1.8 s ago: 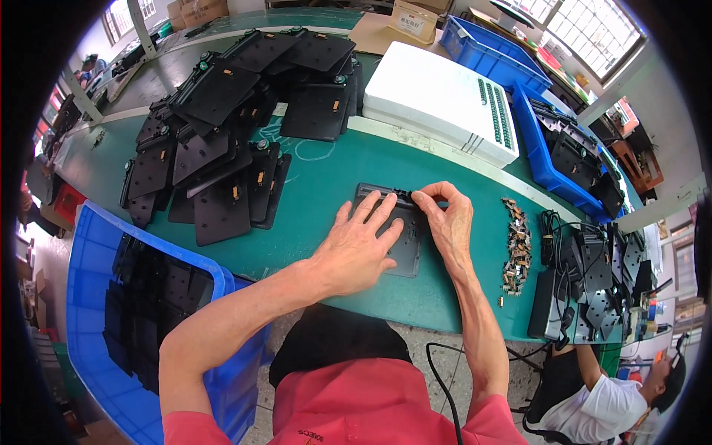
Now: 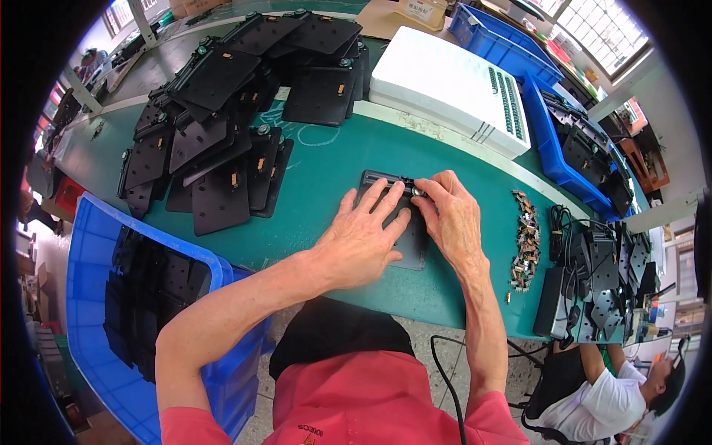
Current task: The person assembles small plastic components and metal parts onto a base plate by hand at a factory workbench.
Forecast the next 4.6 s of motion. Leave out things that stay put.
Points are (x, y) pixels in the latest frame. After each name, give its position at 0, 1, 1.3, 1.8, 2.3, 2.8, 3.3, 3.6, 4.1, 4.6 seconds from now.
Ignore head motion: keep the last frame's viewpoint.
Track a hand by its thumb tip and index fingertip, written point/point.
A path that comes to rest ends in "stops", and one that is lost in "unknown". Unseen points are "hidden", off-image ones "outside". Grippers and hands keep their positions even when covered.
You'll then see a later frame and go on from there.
right hand: (419, 201)/(420, 186) (428, 193)/(423, 176) (427, 191)/(423, 176) (439, 191)/(430, 173) (441, 185)/(436, 169) (522, 235)/(522, 223) (520, 244)/(518, 233) (510, 234)/(509, 229) (504, 234)/(506, 226) (498, 231)/(496, 224)

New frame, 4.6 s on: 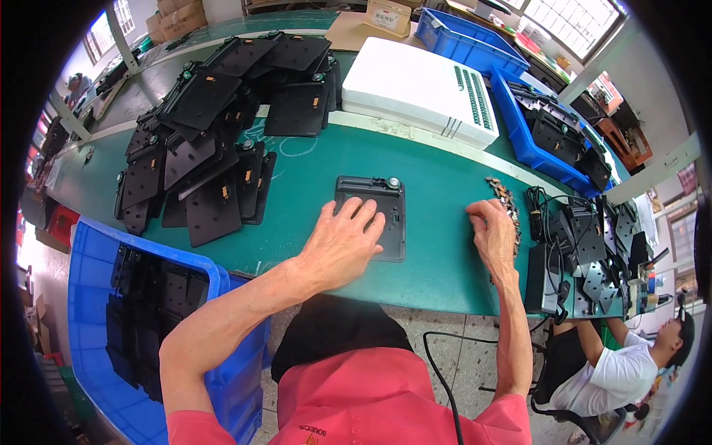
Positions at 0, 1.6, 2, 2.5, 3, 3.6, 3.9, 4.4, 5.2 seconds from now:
black base plate: (372, 219) (372, 219) (372, 219) (372, 219) (372, 219) (374, 230) stops
small copper-colored metal clip: (468, 211) hidden hidden hidden (433, 223) (415, 227) (405, 233) stops
left hand: (373, 249)/(377, 217) (377, 250)/(379, 217) (374, 251)/(380, 219) (375, 250)/(380, 218) (376, 249)/(377, 215) (382, 262)/(381, 229) (384, 263)/(383, 234) (373, 258)/(378, 237) (358, 253)/(379, 233)
right hand: (476, 219)/(474, 212) (395, 181)/(395, 172) (395, 181)/(392, 172) (434, 207)/(430, 196) (439, 229)/(437, 217) (423, 229)/(421, 224) (417, 233)/(414, 228) (413, 222)/(408, 221) (410, 227)/(403, 226)

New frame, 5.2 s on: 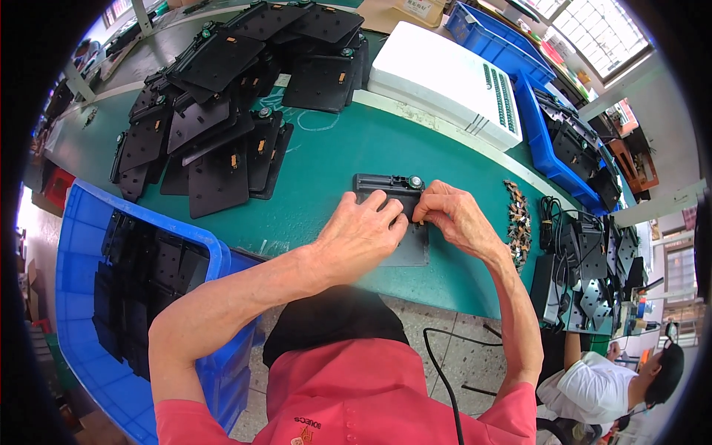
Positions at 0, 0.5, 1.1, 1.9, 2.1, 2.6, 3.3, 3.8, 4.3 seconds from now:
black base plate: (390, 220) (391, 220) (391, 220) (391, 220) (391, 221) (384, 217) (417, 227) (498, 253) (611, 240)
small round green bubble level: (415, 181) (416, 181) (416, 181) (416, 181) (416, 180) (400, 171) (440, 178) (521, 203) (624, 213)
small copper-colored metal clip: (422, 221) (421, 220) (421, 219) (419, 217) (418, 217) (409, 206) (445, 216) (524, 242) (624, 241)
left hand: (370, 240)/(394, 222) (369, 240)/(394, 222) (370, 240)/(395, 221) (374, 232)/(396, 211) (373, 209)/(386, 182) (357, 190)/(365, 179) (364, 167)/(369, 142) (368, 181)/(366, 160) (361, 203)/(365, 183)
right hand: (426, 219)/(419, 218) (430, 222)/(423, 210) (426, 224)/(423, 214) (427, 233)/(427, 218) (436, 238)/(438, 225) (433, 239)/(437, 225) (460, 254)/(452, 232) (540, 282)/(532, 258) (625, 269)/(625, 259)

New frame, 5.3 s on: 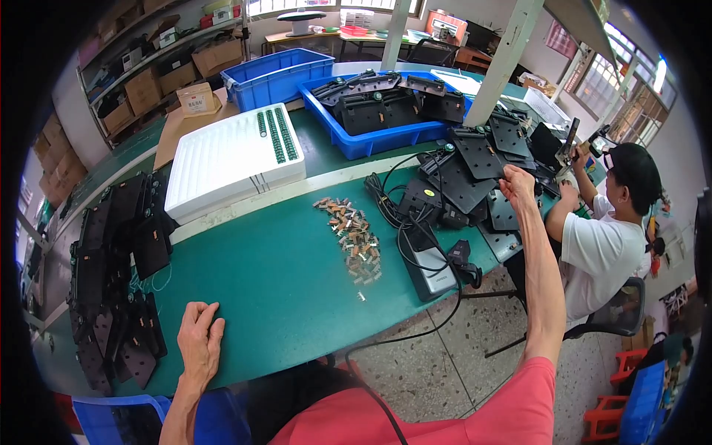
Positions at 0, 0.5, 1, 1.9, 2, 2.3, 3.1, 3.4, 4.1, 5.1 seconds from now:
black base plate: hidden hidden hidden outside outside outside outside outside (190, 323) (243, 302)
left hand: (219, 323)/(214, 307) (223, 323)/(217, 308) (233, 309)/(227, 297) (171, 438)/(153, 432) (167, 441)/(149, 437) outside outside outside (181, 331)/(185, 313) (264, 334)/(253, 300)
right hand: (503, 168)/(501, 164) (513, 171)/(517, 168) (341, 234)/(332, 214) (264, 292)/(260, 290) (264, 292)/(262, 289) (268, 290)/(265, 287) (260, 294)/(258, 289) (260, 298)/(257, 293) (241, 314)/(232, 283) (267, 201)/(269, 195)

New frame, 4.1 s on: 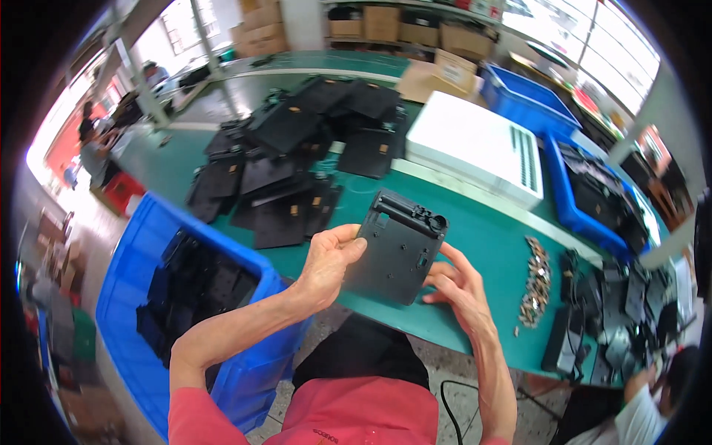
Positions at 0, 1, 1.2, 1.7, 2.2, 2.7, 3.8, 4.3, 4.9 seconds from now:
black base plate: (395, 248) (432, 265) stops
small round green bubble level: hidden hidden hidden hidden (530, 142) (483, 212) (460, 238) stops
left hand: (366, 243)/(381, 233) (417, 301)/(433, 269) (418, 307)/(435, 273) (416, 316)/(432, 280) (416, 316)/(433, 280) (421, 303)/(436, 269) (421, 303)/(435, 269) unknown
right hand: (433, 275)/(435, 244) (505, 208)/(506, 205) (523, 157)/(521, 150) (520, 154)/(517, 150) (526, 145)/(530, 142) (487, 211)/(486, 202) (456, 244)/(465, 236) (453, 243)/(464, 238) (466, 243)/(466, 230)

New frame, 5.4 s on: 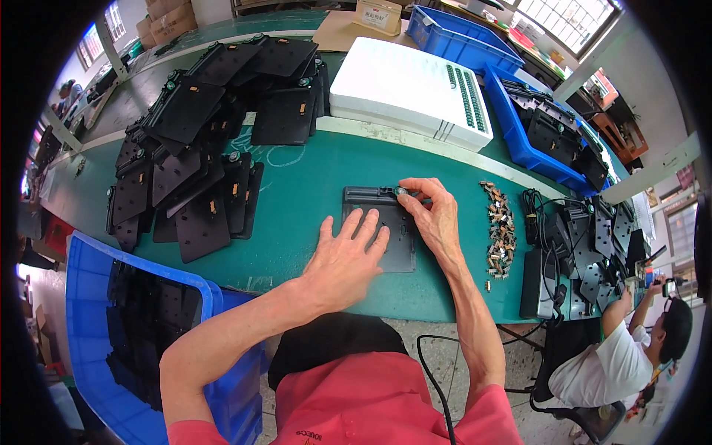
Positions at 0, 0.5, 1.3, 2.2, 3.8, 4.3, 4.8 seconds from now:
small copper-colored metal clip: hidden hidden (459, 194) (421, 219) (407, 228) stops
right hand: (402, 198)/(403, 184) (412, 192)/(413, 174) (464, 197)/(467, 195) (426, 225)/(421, 212) (416, 233)/(405, 224) (413, 234)/(407, 223) (415, 236)/(411, 217)

